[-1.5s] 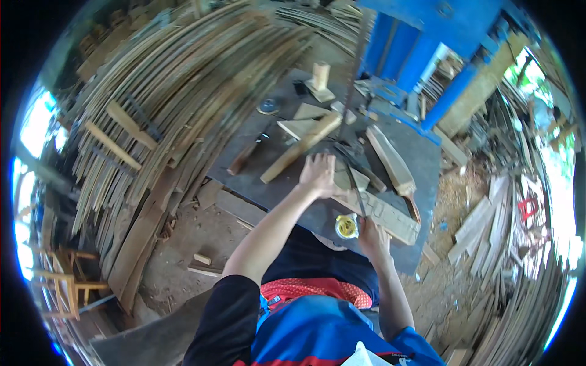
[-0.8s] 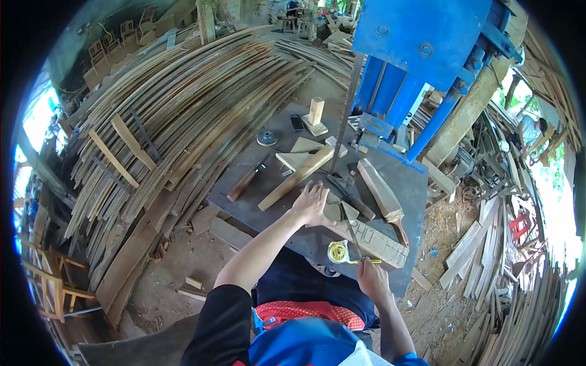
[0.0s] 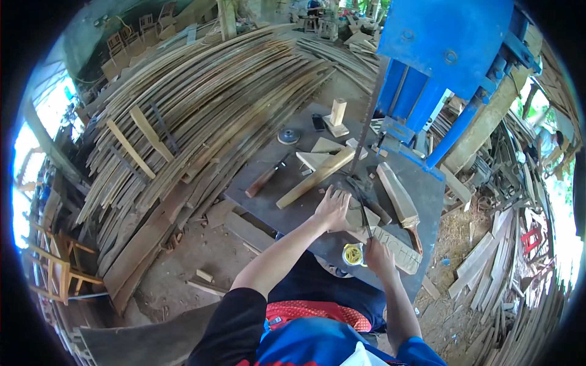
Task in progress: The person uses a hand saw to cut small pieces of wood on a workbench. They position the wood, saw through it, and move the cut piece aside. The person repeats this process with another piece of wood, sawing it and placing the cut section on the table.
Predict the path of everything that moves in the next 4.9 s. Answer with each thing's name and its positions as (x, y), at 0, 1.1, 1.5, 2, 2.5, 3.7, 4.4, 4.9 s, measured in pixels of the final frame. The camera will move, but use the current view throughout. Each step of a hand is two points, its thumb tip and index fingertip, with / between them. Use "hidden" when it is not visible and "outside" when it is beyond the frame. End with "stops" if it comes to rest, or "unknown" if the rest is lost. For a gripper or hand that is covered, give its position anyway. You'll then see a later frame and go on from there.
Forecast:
long thin metal hand saw blade (file-like): (367, 225) (364, 225) (366, 230) (368, 239) (361, 229) (365, 227) (367, 238) (363, 229)
right hand: (370, 241)/(372, 244) (365, 243)/(368, 248) (367, 254)/(369, 259) (371, 263)/(375, 268) (366, 253)/(369, 255) (366, 244)/(370, 250) (367, 262)/(370, 268) (363, 250)/(367, 254)

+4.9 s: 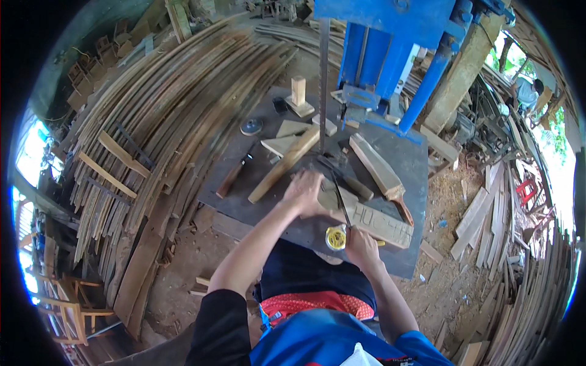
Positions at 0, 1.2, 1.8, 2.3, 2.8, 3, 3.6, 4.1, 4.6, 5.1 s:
long thin metal hand saw blade (file-like): (343, 209) (345, 224) (348, 221) (346, 213) (346, 217) (346, 207) (352, 217) (352, 218) (357, 212) (357, 215)
small flat wood piece with zigzag marking: (329, 195) (319, 189) (325, 192) (332, 197) (331, 196) (334, 198) (339, 201) (339, 200) (345, 201) (344, 203)
left hand: (331, 212)/(318, 173) (323, 207)/(308, 170) (327, 209)/(313, 171) (333, 214)/(325, 175) (333, 215)/(324, 176) (336, 215)/(324, 176) (339, 220)/(331, 180) (339, 215)/(332, 175) (349, 216)/(336, 170) (347, 221)/(335, 177)
right hand: (347, 230)/(352, 234) (359, 255)/(365, 257) (355, 247)/(361, 249) (350, 238)/(356, 242) (351, 246)/(357, 251) (348, 228)/(354, 235) (354, 244)/(359, 250) (352, 245)/(357, 252) (356, 236)/(362, 243) (356, 240)/(361, 247)

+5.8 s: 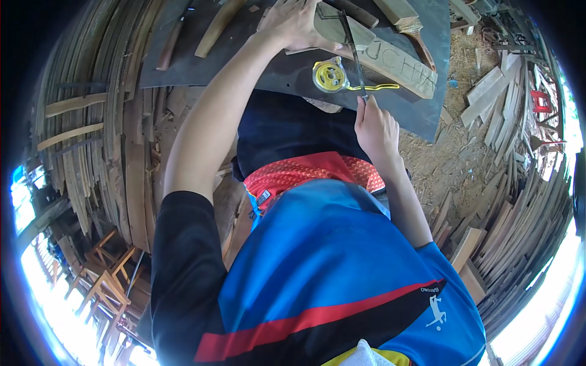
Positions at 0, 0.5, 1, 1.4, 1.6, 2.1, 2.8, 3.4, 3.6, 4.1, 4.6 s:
long thin metal hand saw blade (file-like): (356, 61) (356, 56) (355, 61) (345, 39) (358, 58) (362, 45) (365, 57) (362, 58) (351, 48) (353, 50) (362, 49)
left hand: (337, 46)/outside (338, 46)/outside (333, 42)/outside (335, 49)/(315, 3) (338, 42)/outside (338, 40)/outside (334, 48)/outside (334, 56)/(308, 2) (333, 60)/(311, 1) (335, 56)/outside (343, 57)/(322, 0)
right hand: (358, 101)/(366, 111) (361, 99)/(368, 107) (357, 100)/(365, 110) (349, 78)/(354, 80) (367, 98)/(371, 101) (377, 78)/(382, 86) (377, 97)/(388, 101) (374, 101)/(378, 107) (363, 84)/(368, 90) (362, 84)/(367, 88) (367, 81)/(370, 83)

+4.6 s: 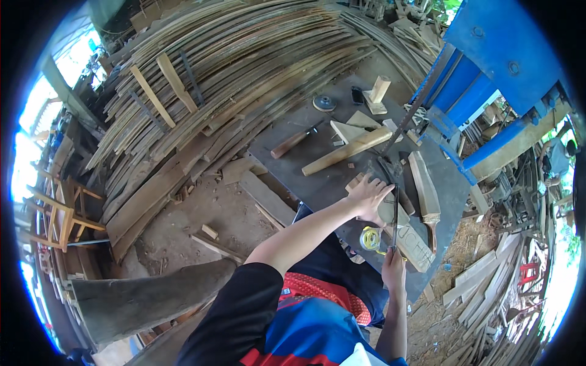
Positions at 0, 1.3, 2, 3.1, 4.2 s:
long thin metal hand saw blade (file-like): (396, 224) (388, 238) (388, 218) (389, 212) (392, 205)
small flat wood piece with zigzag marking: (386, 208) (404, 201) (380, 198) (382, 192) (382, 192)
left hand: (383, 226)/(391, 181) (418, 266)/(443, 216) (379, 215)/(377, 167) stops
right hand: (389, 247)/(389, 249) (383, 251)/(386, 253) (384, 247)/(384, 252) (385, 239)/(381, 238) (388, 227)/(387, 231)

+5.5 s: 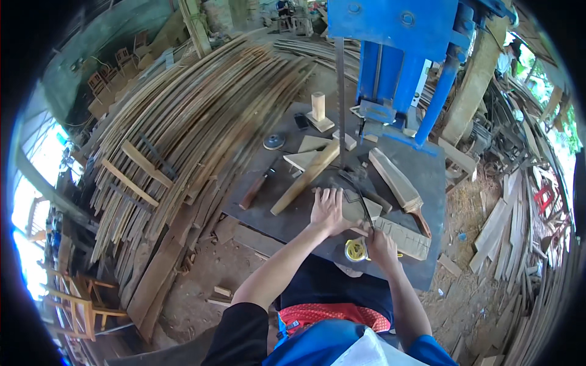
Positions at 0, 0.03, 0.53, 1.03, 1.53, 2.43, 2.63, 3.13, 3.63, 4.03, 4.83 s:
long thin metal hand saw blade (file-like): (364, 209) (364, 208) (372, 220) (373, 230) (377, 237) (398, 233) (386, 225) (372, 218) (367, 209) (372, 224) (373, 221)
right hand: (371, 234)/(374, 240) (371, 234)/(374, 240) (375, 241)/(378, 247) (378, 256)/(382, 264) (378, 265)/(382, 274) (400, 269)/(401, 276) (390, 253)/(393, 261) (377, 241)/(381, 247) (373, 232)/(377, 241) (378, 251)/(383, 255) (379, 242)/(380, 246)

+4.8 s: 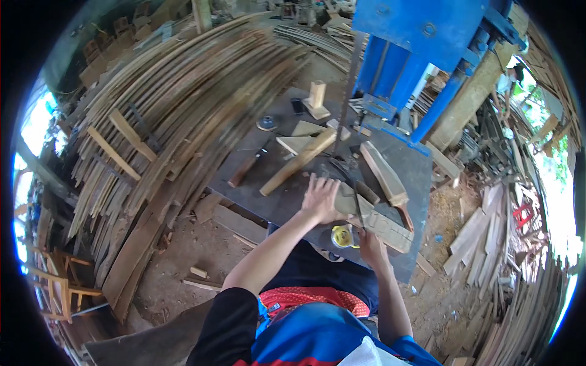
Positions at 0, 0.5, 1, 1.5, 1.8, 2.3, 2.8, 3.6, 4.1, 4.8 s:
long thin metal hand saw blade (file-like): (359, 210) (357, 206) (353, 205) (353, 199) (354, 200) (358, 199) (359, 206) (354, 198) (358, 204) (354, 207)
left hand: (350, 218)/(335, 178) (350, 170)/(334, 173) (343, 171)/(329, 181) (340, 167)/(329, 179) (339, 167)/(330, 180) (345, 167)/(335, 181) (346, 167)/(336, 181) (339, 163)/(331, 175) stops
right hand: (363, 230)/(364, 235) (358, 223)/(360, 232) (354, 225)/(356, 230) (357, 221)/(359, 229) (359, 221)/(364, 225) (359, 222)/(363, 222) (362, 234)/(364, 236) (357, 227)/(361, 228) (364, 229)/(367, 234) (355, 233)/(359, 234)

